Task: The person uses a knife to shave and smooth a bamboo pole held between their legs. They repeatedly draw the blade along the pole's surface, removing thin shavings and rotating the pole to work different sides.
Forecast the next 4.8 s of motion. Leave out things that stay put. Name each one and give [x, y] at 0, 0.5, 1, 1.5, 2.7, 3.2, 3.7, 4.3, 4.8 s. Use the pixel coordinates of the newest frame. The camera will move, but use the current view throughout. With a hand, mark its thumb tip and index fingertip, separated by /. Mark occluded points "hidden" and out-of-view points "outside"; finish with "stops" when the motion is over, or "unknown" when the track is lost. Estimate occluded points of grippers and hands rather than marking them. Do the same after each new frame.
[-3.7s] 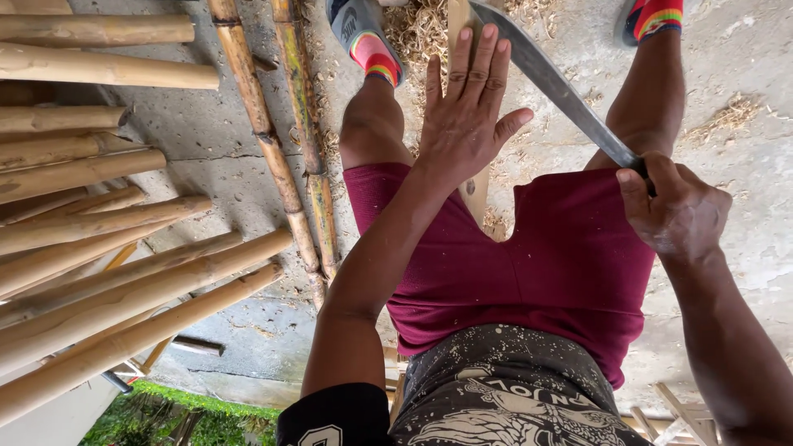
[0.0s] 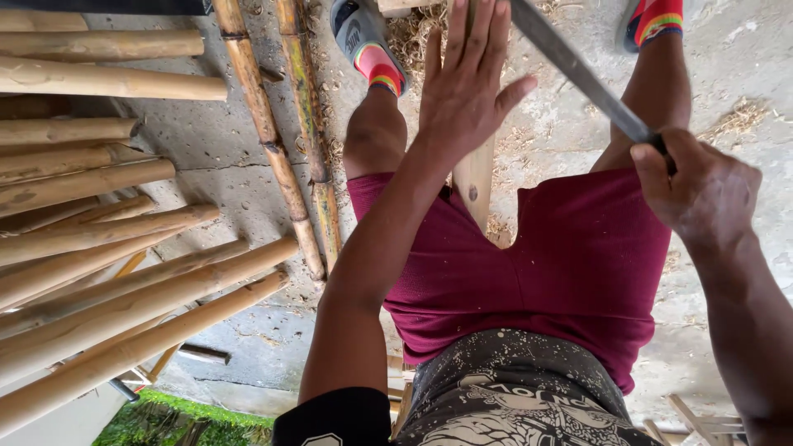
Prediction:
long steel knife with black handle: [587, 82] [582, 85] [577, 88] [600, 58] [618, 58] [590, 80] [566, 99] [582, 63] [657, 6]
right hand: [643, 151]/[671, 172] [687, 5]/[694, 17] [645, 162]/[673, 175] [658, 140]/[689, 161] [678, 133]/[710, 157] outside/[743, 26] [625, 168]/[640, 172] [619, 124]/[629, 142] [654, 20]/[661, 40]

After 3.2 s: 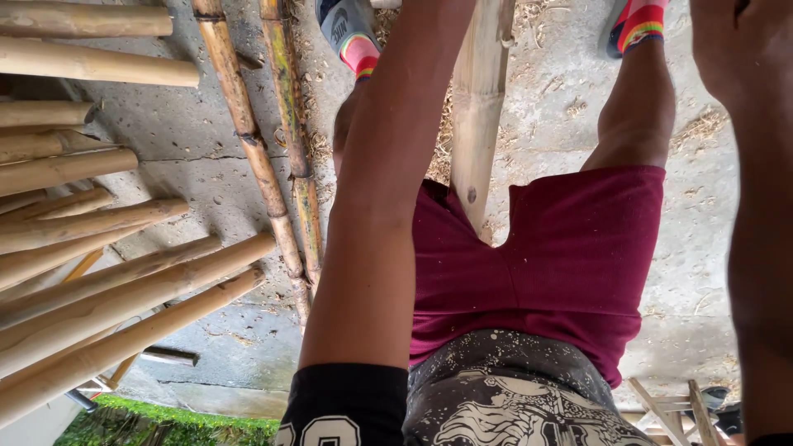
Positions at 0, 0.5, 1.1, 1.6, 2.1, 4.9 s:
long steel knife with black handle: [580, 80] [556, 98] [570, 64] [641, 10] [580, 35] [600, 4]
right hand: [720, 5]/[722, 31] [613, 167]/[626, 170] [606, 123]/[615, 141] [639, 23]/[644, 44] [624, 84]/[627, 97] [593, 15]/[602, 29]

